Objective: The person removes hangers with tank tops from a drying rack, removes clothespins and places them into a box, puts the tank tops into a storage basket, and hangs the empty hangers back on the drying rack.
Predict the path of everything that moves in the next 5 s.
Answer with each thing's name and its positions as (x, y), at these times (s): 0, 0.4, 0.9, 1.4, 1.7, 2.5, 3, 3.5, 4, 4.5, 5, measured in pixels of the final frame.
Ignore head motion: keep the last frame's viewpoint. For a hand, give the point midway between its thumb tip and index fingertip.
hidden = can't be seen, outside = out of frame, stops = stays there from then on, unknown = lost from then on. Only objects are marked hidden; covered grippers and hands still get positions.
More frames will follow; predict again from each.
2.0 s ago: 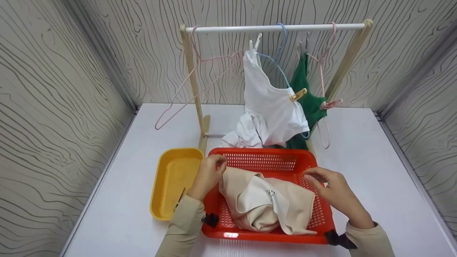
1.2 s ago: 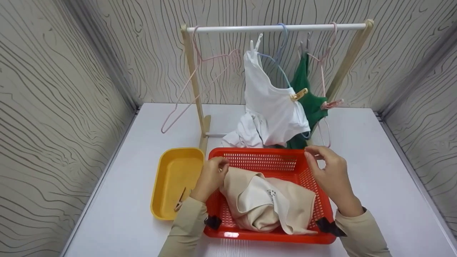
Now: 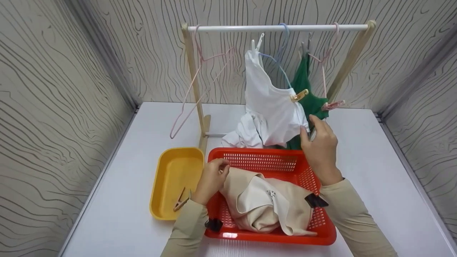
white tank top: (271, 111) (271, 111) (272, 111) (273, 110) (275, 108) (283, 113) (284, 116) (282, 118) (285, 120) (287, 127) (287, 132)
blue hanger: (277, 61) (277, 61) (277, 62) (280, 61) (287, 59) (298, 54) (301, 56) (299, 57) (300, 58) (302, 65) (306, 73)
white clothespin: (256, 46) (256, 46) (256, 46) (257, 46) (260, 42) (268, 35) (267, 35) (263, 35) (259, 37) (260, 41) (260, 49)
yellow clothespin: (300, 96) (300, 96) (304, 94) (306, 93) (312, 93) (329, 97) (334, 102) (332, 105) (334, 109) (335, 117) (339, 125)
left hand: (236, 171) (236, 172) (235, 173) (234, 172) (235, 172) (242, 157) (246, 146) (248, 139) (249, 135) (255, 134) (254, 140)
right hand: (310, 127) (305, 120) (307, 118) (309, 117) (314, 117) (330, 124) (334, 129) (332, 133) (335, 138) (337, 145) (337, 154)

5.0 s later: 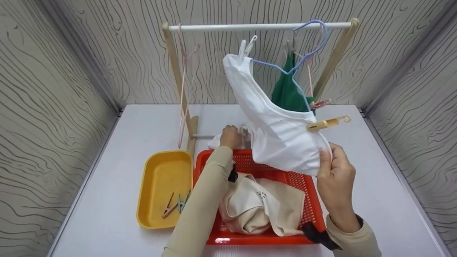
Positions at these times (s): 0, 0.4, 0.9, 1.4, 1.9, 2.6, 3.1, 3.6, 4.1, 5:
white tank top: (276, 131) (274, 134) (277, 133) (279, 133) (283, 131) (281, 138) (277, 142) (276, 146) (275, 150) (269, 158)
blue hanger: (293, 73) (294, 76) (301, 76) (305, 78) (313, 72) (303, 78) (295, 88) (291, 94) (289, 97) (285, 107)
white clothespin: (246, 49) (245, 54) (251, 55) (257, 54) (262, 50) (244, 57) (235, 74) (229, 81) (226, 86) (218, 101)
yellow clothespin: (326, 124) (327, 124) (332, 124) (333, 125) (344, 122) (343, 121) (340, 125) (336, 128) (336, 129) (333, 135)
left hand: (243, 140) (241, 139) (234, 130) (234, 122) (236, 116) (248, 130) (260, 165) (260, 171) (263, 185) (260, 193)
right hand: (326, 153) (326, 152) (331, 151) (333, 152) (342, 150) (344, 148) (345, 150) (344, 151) (344, 153) (341, 157)

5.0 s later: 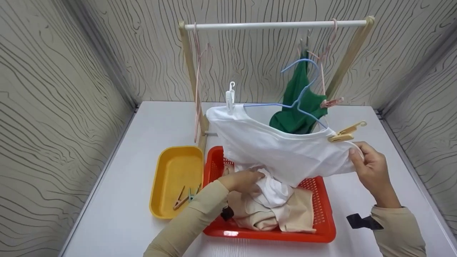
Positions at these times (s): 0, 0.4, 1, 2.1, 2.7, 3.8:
white tank top: (278, 156) (276, 160) (275, 164) (275, 174) stops
blue hanger: (296, 106) (294, 112) (292, 121) (289, 133) (284, 138) (283, 139)
white clothespin: (230, 99) (227, 104) (228, 115) (226, 129) (222, 134) (217, 136)
yellow clothespin: (345, 134) (342, 138) (339, 144) (335, 153) (332, 156) (332, 157)
left hand: (269, 191) (259, 187) (247, 177) (227, 150) (226, 142) (225, 144)
right hand: (352, 157) (350, 159) (348, 164) (346, 170) (343, 173) (342, 175)

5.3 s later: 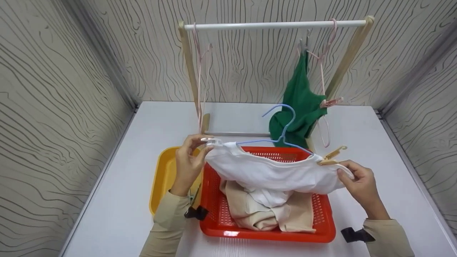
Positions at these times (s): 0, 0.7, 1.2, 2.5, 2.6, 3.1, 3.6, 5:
white clothespin: (210, 141) (202, 141) (201, 146) (192, 150) (192, 151) (192, 156) (193, 163) (195, 181)
left hand: (217, 149) (209, 150) (209, 153) (201, 158) (201, 159) (202, 163) (203, 171) (199, 176)

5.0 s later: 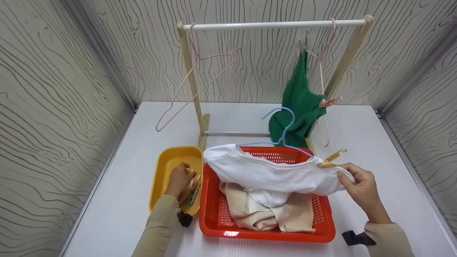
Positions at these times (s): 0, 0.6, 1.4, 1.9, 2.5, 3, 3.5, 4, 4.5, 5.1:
white tank top: (271, 179) (272, 179) (271, 180) (272, 179) (271, 180) (273, 181) (286, 184) (252, 171) stops
left hand: (199, 176) (200, 167) (210, 160) (226, 163) (251, 169) (270, 174) (291, 176) (309, 176) (321, 172) (326, 170)

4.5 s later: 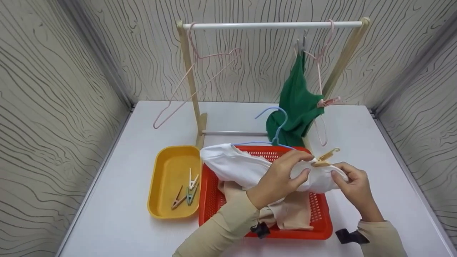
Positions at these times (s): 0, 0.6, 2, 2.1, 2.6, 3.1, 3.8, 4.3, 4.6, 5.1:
yellow clothespin: (323, 158) (324, 159) (326, 161) (326, 161) (327, 161) (327, 165) (329, 169) (328, 171) stops
left hand: (319, 171) (324, 169) (340, 168) (340, 168) (342, 168) (342, 171) (342, 176) (340, 178) (342, 178) (340, 181)

